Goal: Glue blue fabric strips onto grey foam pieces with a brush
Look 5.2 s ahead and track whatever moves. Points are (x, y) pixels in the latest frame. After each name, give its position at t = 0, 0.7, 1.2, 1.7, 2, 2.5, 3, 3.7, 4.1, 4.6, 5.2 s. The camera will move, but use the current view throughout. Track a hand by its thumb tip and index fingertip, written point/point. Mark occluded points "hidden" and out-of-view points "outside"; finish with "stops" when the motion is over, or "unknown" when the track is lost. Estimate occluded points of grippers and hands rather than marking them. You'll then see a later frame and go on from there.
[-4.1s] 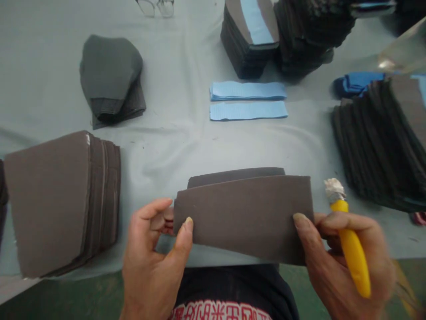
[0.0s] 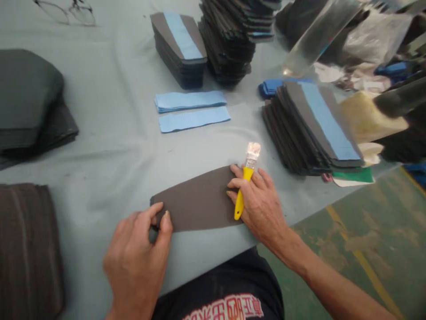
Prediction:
yellow-handled glue brush: (246, 180) (246, 179) (250, 178) (228, 185) (238, 180) (237, 179) (237, 179) (238, 181) (201, 221) (189, 209) (192, 204)
tapered grey foam piece: (198, 201) (210, 197) (206, 199) (199, 203) (200, 200) (198, 199) (200, 201) (207, 203) (200, 192) (189, 195) (194, 194)
left hand: (163, 214)/(163, 207) (210, 207)/(203, 180) (202, 210)/(183, 181) (199, 209)/(183, 181) (200, 212)/(180, 181) (194, 214)/(169, 180) (234, 215)/(213, 183) (231, 211)/(216, 182) (227, 207)/(220, 181) (225, 206)/(224, 174) (228, 209)/(225, 179)
right hand: (231, 189)/(230, 189) (231, 188)/(230, 189) (236, 188)/(233, 187) (210, 211)/(213, 195) (215, 222)/(221, 190) (215, 226)/(219, 190) (220, 216)/(222, 191) (225, 198)/(225, 186) (197, 205)/(193, 219) (178, 196)/(179, 216) (181, 193)/(181, 209)

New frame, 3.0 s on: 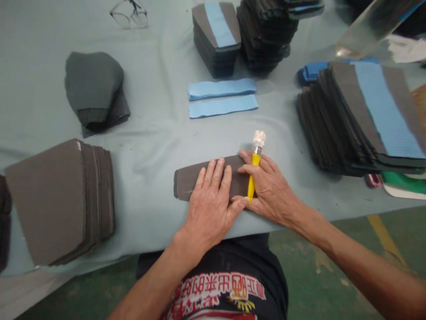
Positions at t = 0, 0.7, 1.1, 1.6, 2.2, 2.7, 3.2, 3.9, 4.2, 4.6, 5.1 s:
yellow-handled glue brush: (255, 166) (253, 164) (212, 185) (205, 177) (208, 176) (208, 173) (213, 171) (331, 173) (324, 171) (319, 167) (315, 171)
tapered grey foam piece: (216, 180) (224, 184) (220, 174) (209, 175) (214, 175) (217, 177) (218, 182) stops
left hand: (246, 198)/(231, 167) (244, 195)/(233, 167) (240, 191)/(237, 166) (238, 189)/(241, 158) (241, 193)/(243, 164) (241, 193)/(245, 162) (239, 195)/(236, 171) (241, 193)/(231, 164) stops
right hand: (232, 197)/(238, 176) (239, 179)/(240, 168) (211, 170)/(207, 185) (197, 165)/(196, 184) (200, 165)/(198, 180) (199, 160)/(197, 176) (203, 158)/(199, 174) (343, 152)/(316, 174) (329, 150)/(304, 173) (317, 149)/(294, 170) (312, 151)/(289, 171)

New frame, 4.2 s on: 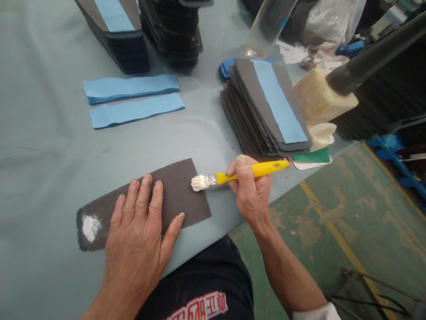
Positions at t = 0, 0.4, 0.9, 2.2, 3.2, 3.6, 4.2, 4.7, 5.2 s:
yellow-handled glue brush: (241, 174) (238, 170) (235, 175) (277, 211) (267, 167) (237, 125) (197, 109) (168, 97) (160, 83)
light blue fabric strip: (137, 110) (137, 110) (137, 110) (137, 110) (141, 105) (144, 107) (142, 100) (134, 98) (118, 91)
left hand: (176, 213)/(161, 182) (177, 213)/(160, 183) (177, 213)/(161, 183) (137, 215)/(145, 186) (159, 106)/(149, 106) (149, 104)/(148, 107) (145, 98)/(140, 104) (142, 87)/(140, 97) (112, 69)/(117, 84)
right hand: (238, 154)/(228, 179) (232, 152)/(222, 175) (226, 157)/(217, 178) (311, 194)/(264, 210) (258, 158)/(240, 165) (223, 114)/(212, 116) (183, 106)/(182, 106) (170, 109)/(156, 98) (145, 104)/(151, 89)

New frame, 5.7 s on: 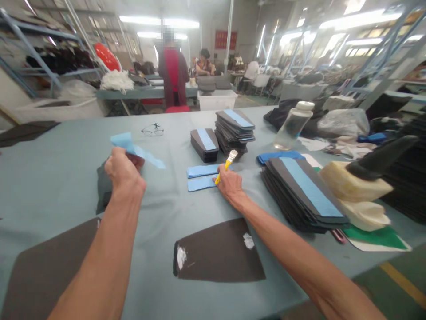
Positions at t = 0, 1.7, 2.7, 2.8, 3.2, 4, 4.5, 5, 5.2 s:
yellow-handled glue brush: (225, 168) (286, 235) (283, 300) (258, 291) (225, 273) (201, 237) stops
light blue fabric strip: (135, 150) (237, 242) (234, 314) (228, 309) (201, 294) (200, 261) stops
right hand: (216, 179)/(220, 173) (246, 229)/(267, 235) (250, 306)/(267, 303) (230, 298)/(244, 294) (204, 281)/(212, 281) (190, 254)/(196, 250) stops

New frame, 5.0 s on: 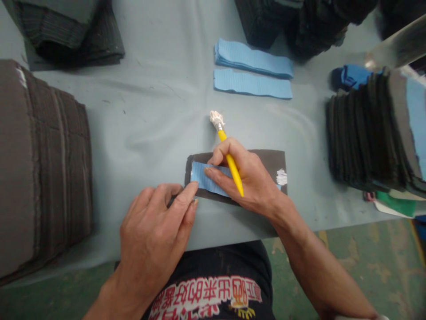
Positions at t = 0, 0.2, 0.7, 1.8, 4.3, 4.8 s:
yellow-handled glue brush: (228, 154) (228, 154) (228, 152) (224, 148) (311, 168) (311, 169)
light blue fabric strip: (228, 182) (228, 182) (232, 181) (236, 183) (240, 170) (231, 172)
left hand: (190, 201)/(197, 184) (191, 200)/(196, 184) (191, 201)/(195, 185) (190, 183)/(191, 188) unknown
right hand: (209, 170)/(216, 167) (208, 170)/(215, 167) (206, 168)/(212, 164) (206, 166)/(206, 159) (283, 169)/(295, 171) (282, 171)/(289, 170)

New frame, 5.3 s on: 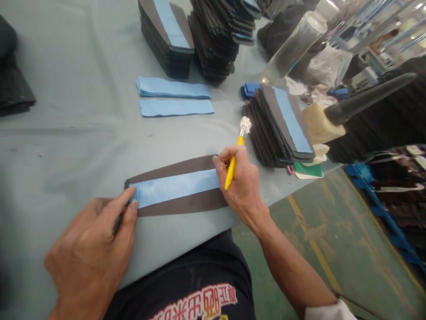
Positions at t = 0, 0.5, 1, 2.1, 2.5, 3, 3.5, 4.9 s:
yellow-handled glue brush: (237, 153) (225, 157) (240, 156) (207, 189) (196, 192) (193, 180) (191, 178) hidden
tapered grey foam piece: (180, 187) (183, 187) (185, 184) (152, 252) (161, 210) (242, 157) (312, 110) hidden
light blue fabric strip: (178, 187) (181, 187) (183, 184) (149, 260) (167, 211) (247, 156) (313, 111) hidden
left hand: (133, 203)/(134, 187) (131, 203)/(134, 188) (120, 210)/(115, 191) outside/(59, 317) unknown
right hand: (219, 161)/(223, 162) (219, 170)/(214, 170) (231, 169)/(226, 167) (193, 203)/(192, 203) (190, 198)/(189, 198) (176, 197)/(189, 196) (175, 199)/(188, 198) unknown

